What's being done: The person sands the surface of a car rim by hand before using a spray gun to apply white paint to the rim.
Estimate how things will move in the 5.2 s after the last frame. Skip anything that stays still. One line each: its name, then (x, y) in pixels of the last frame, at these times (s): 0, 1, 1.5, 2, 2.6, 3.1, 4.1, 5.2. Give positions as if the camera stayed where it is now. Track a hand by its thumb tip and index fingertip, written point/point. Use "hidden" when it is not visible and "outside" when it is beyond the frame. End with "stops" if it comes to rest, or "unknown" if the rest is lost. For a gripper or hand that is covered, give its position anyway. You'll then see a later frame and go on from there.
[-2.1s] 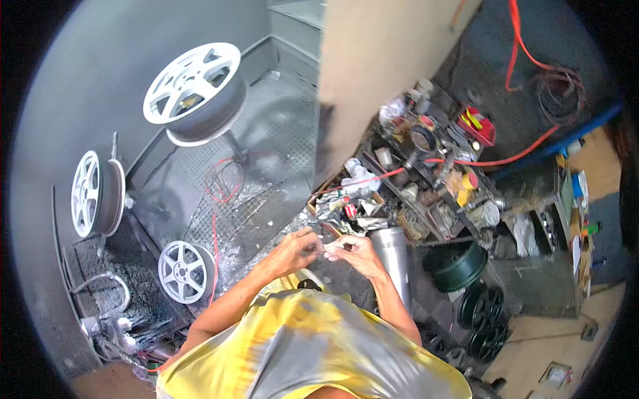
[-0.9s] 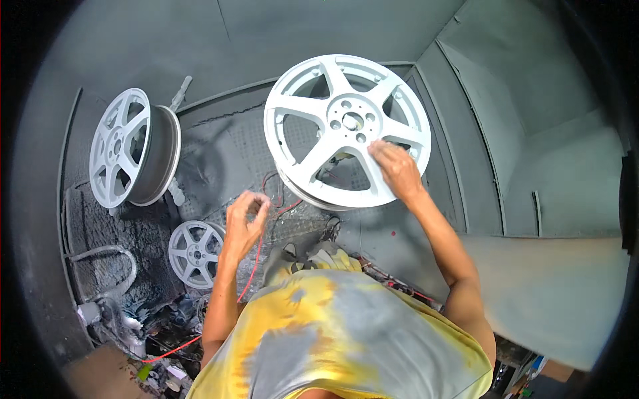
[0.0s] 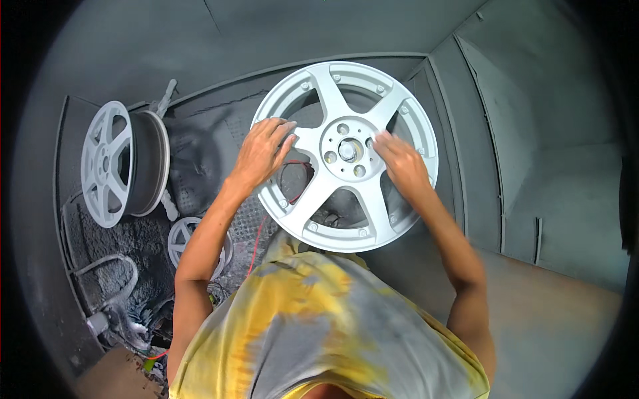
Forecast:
small piece of sandpaper: (377, 139) (343, 174) (334, 149) (383, 140) (374, 130) (349, 148) hidden hidden
left hand: (292, 138)/(293, 125) (344, 255)/(354, 240) (306, 203)/(308, 196) (341, 191)/(342, 181) (300, 141)/(307, 119) (282, 142)/(282, 127) (263, 115)/(263, 130) (238, 141)/(252, 161)
right hand: (390, 158)/(377, 143) (350, 181)/(346, 174) (332, 147)/(331, 143) (383, 139)/(385, 135) (380, 143)/(377, 138) (348, 150)/(350, 142) (296, 252)/(285, 240) (420, 102)/(419, 92)

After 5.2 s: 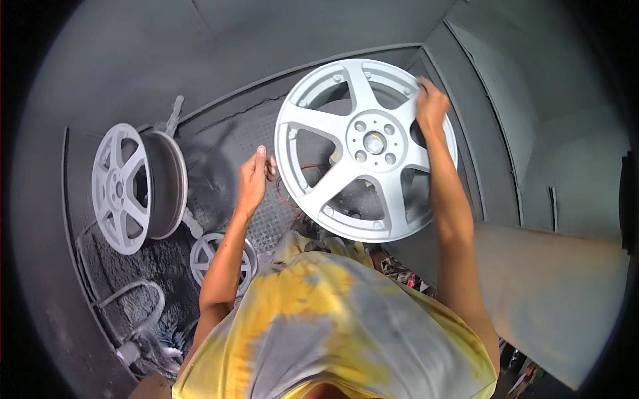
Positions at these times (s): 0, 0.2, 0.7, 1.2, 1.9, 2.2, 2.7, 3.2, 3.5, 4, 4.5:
white six-spoke car rim: (373, 143) (370, 140) (369, 140) (372, 145) (379, 153) (385, 160) stops
small piece of sandpaper: hidden hidden hidden hidden (377, 103) (373, 80) hidden hidden hidden hidden hidden
left hand: (259, 147)/(274, 166) (251, 151)/(269, 167) (259, 114)/(267, 126) (320, 163)/(317, 152) (333, 193)/(329, 169) (332, 169)/(332, 160) (341, 146)/(338, 134) (337, 146)/(330, 136) stops
right hand: (424, 88)/(421, 78) (318, 79)/(306, 72) (300, 164)/(286, 155) (360, 140)/(346, 129) (390, 112)/(378, 101) (382, 90)/(375, 81) (369, 98)/(359, 85) (412, 149)/(404, 140) (406, 137)/(396, 128) (444, 190)/(440, 178) (418, 185)/(412, 174)

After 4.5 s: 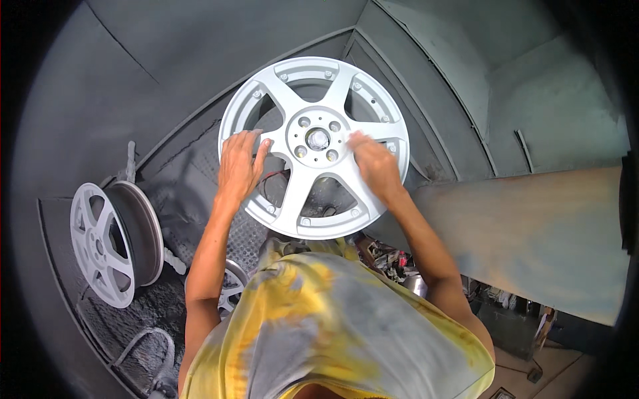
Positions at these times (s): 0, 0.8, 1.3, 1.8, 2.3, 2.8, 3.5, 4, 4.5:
small piece of sandpaper: hidden hidden hidden (358, 151) (316, 154) (309, 148) (326, 153) hidden hidden
left hand: (267, 142)/(259, 132) (268, 140)/(259, 131) (269, 146)/(260, 136) (293, 188)/(275, 165) (378, 229)/(367, 209) (285, 179)/(282, 174) (302, 211)/(300, 205) (294, 211)/(277, 185) (261, 203)/(256, 195)
right hand: (361, 152)/(352, 143) (359, 133)/(349, 124) (358, 112)/(351, 102) (372, 163)/(358, 155) (318, 154)/(311, 149) (307, 152)/(303, 150) (324, 157)/(321, 151) (360, 185)/(348, 173) (358, 222)/(353, 212)

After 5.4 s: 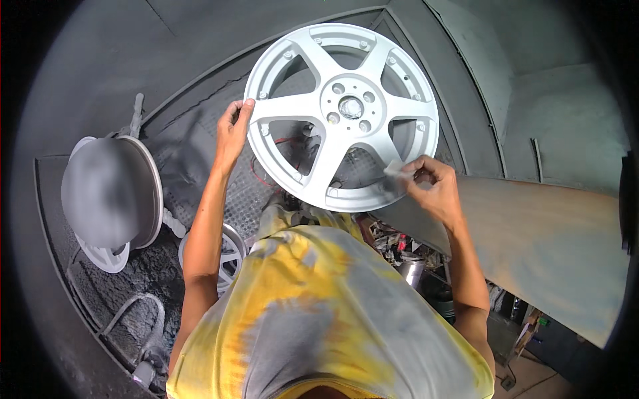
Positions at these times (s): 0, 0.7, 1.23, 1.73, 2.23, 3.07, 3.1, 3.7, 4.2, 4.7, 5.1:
white six-spoke car rim: (350, 108) (346, 107) (359, 111) (358, 114) (353, 114) (358, 112) (359, 112) (363, 116) (361, 114) (347, 106) (347, 105)
small piece of sandpaper: (398, 171) (374, 113) (354, 74) (313, 47) (295, 95) (337, 60) (338, 59) (364, 41) (352, 59) (338, 81) (319, 49)
left hand: (250, 102)/(254, 107) (252, 89)/(256, 93) (262, 121)/(271, 129) (267, 120)/(280, 123) (259, 127)/(280, 130) (254, 122)/(277, 125) (255, 117)/(278, 122) (264, 109)/(282, 119) (262, 160)/(284, 153) (225, 126)/(234, 127) (284, 71)/(284, 68)
right hand: (400, 176)/(408, 175) (327, 176)/(330, 170) (356, 85)/(348, 71) (316, 53)/(322, 49) (293, 93)/(304, 95) (313, 85)/(322, 84) (304, 87)/(316, 88) (366, 47)/(371, 45) (336, 75)/(344, 72) (335, 74)/(336, 76) (323, 56)/(329, 53)

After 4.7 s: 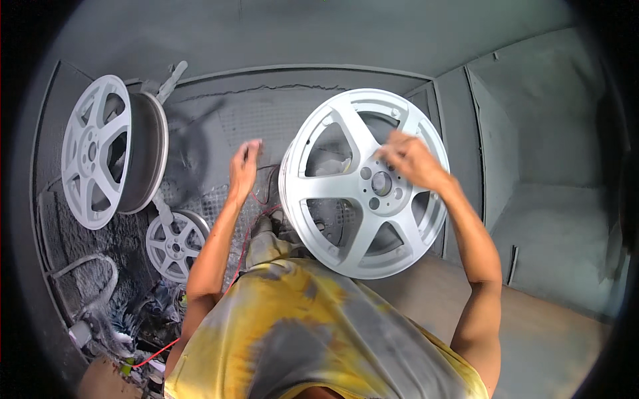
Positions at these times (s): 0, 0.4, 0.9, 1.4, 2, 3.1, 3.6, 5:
small piece of sandpaper: (381, 158) (377, 115) (319, 150) (382, 138) (331, 131) (362, 176) (370, 200) (383, 167)
left hand: (256, 143)/(262, 146) (343, 129)/(343, 124) (297, 149)/(303, 139) (301, 170)/(295, 134) (324, 139)/(324, 124) (337, 164)/(330, 152) (341, 189)/(338, 170) (350, 216)/(353, 196)
right hand: (383, 151)/(382, 151) (378, 125)/(383, 123) (326, 147)/(322, 154) (385, 141)/(384, 133) (332, 134)/(338, 138) (369, 173)/(360, 184) (375, 197)/(368, 199) (386, 171)/(386, 168)

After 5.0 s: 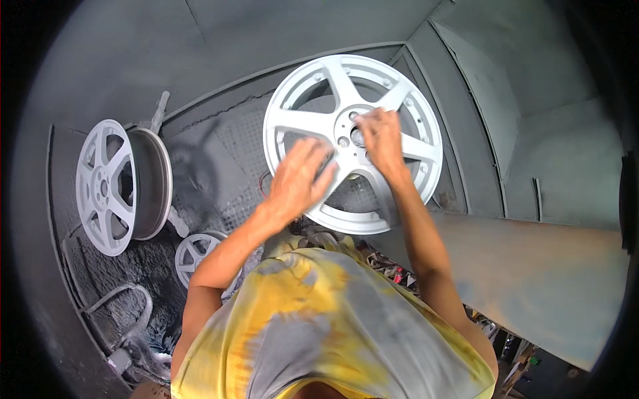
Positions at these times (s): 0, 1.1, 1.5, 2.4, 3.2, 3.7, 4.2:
small piece of sandpaper: (357, 120) (352, 157) (370, 156) (404, 156) (380, 161) (364, 164) (359, 166)
left hand: (335, 169)/(331, 149) (327, 171)/(330, 158) (316, 145)/(314, 117) (322, 152)/(315, 126) (316, 142)/(314, 127) (314, 146)/(314, 138) (280, 118)/(278, 115)
right hand: (361, 122)/(361, 121) (353, 160)/(355, 163) (376, 163)/(378, 161) (405, 162)/(403, 151) (373, 181)/(373, 168) (363, 172)/(364, 159) (364, 178)/(359, 165)

